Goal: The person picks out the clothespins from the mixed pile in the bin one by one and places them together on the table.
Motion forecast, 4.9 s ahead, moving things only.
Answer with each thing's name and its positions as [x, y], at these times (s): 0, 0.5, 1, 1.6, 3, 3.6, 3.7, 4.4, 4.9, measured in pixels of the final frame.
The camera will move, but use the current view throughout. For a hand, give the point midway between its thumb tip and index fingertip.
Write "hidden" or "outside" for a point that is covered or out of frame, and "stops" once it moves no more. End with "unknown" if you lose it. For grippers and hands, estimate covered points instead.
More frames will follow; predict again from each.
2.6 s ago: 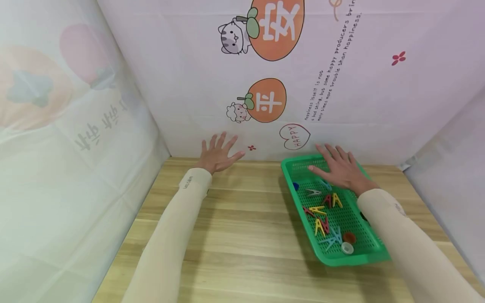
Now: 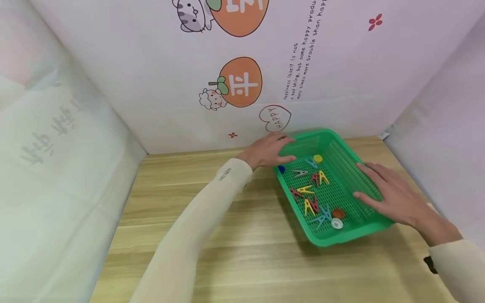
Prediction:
gray clothespin: [301, 173] [301, 173] [301, 173] [301, 173] [303, 172] [302, 162] [301, 160] [273, 153] [247, 157]
left hand: [300, 150] [311, 157] [311, 162] [309, 167] [300, 173] [303, 163] [302, 162] [273, 156] [247, 159]
right hand: [361, 180] [365, 193] [365, 200] [363, 202] stops

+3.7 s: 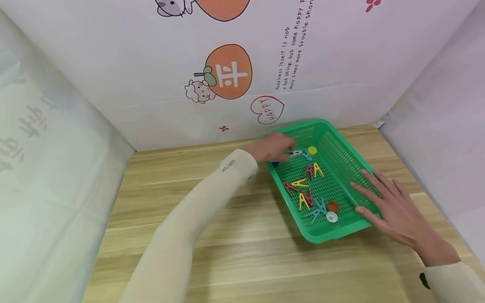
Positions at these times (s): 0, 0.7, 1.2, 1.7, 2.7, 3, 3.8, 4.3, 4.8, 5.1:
gray clothespin: [295, 153] [265, 147] [238, 152] [210, 160] [168, 180] [162, 186] [159, 188] [160, 186] hidden hidden
left hand: [296, 156] [266, 151] [239, 155] [212, 165] [173, 185] [169, 190] [166, 192] [165, 187] [174, 176] [184, 170]

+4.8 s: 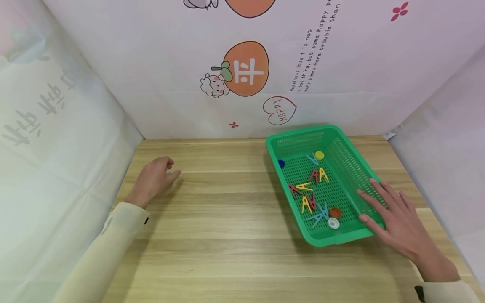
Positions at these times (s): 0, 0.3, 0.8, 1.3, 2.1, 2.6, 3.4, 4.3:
left hand: [181, 168] [191, 163] [211, 157] [232, 152] [258, 146] [274, 145] [292, 148] [307, 154]

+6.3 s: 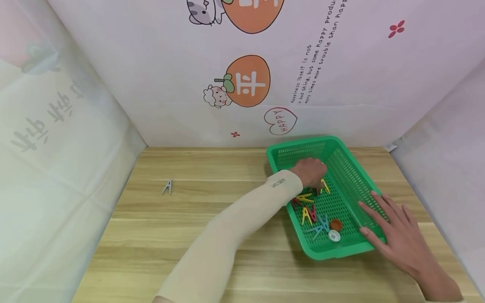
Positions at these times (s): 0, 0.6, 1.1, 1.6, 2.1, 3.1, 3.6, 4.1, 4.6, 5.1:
red clothespin: [317, 191] [317, 191] hidden hidden hidden hidden hidden hidden [322, 179] [309, 173]
left hand: [325, 185] [324, 188] [321, 191] [323, 189] [325, 189] [330, 187] [330, 188] [324, 185] [319, 184] [305, 178]

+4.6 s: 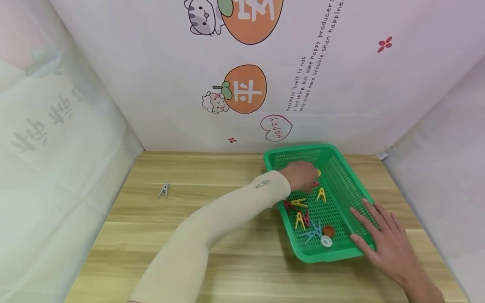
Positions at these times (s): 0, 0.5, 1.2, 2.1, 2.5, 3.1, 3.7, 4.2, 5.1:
red clothespin: [315, 183] [303, 178] [262, 173] [207, 180] [194, 182] [185, 184] [184, 188] stops
green plastic basket: [321, 203] [315, 203] [306, 203] [295, 204] [292, 205] stops
left hand: [313, 189] [300, 183] [261, 179] [210, 187] [196, 190] [187, 193] [187, 197] stops
right hand: [356, 222] [349, 222] [339, 223] [325, 225] [321, 227] [316, 229] unknown

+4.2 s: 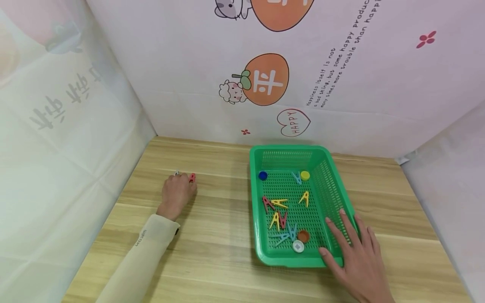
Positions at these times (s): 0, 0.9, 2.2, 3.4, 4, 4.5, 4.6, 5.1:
left hand: [194, 187] [193, 187] [216, 171] [295, 172] [312, 183] [319, 191] [318, 193] [314, 202]
right hand: [327, 233] [327, 235] [324, 210] [319, 220] [326, 234] [322, 240] stops

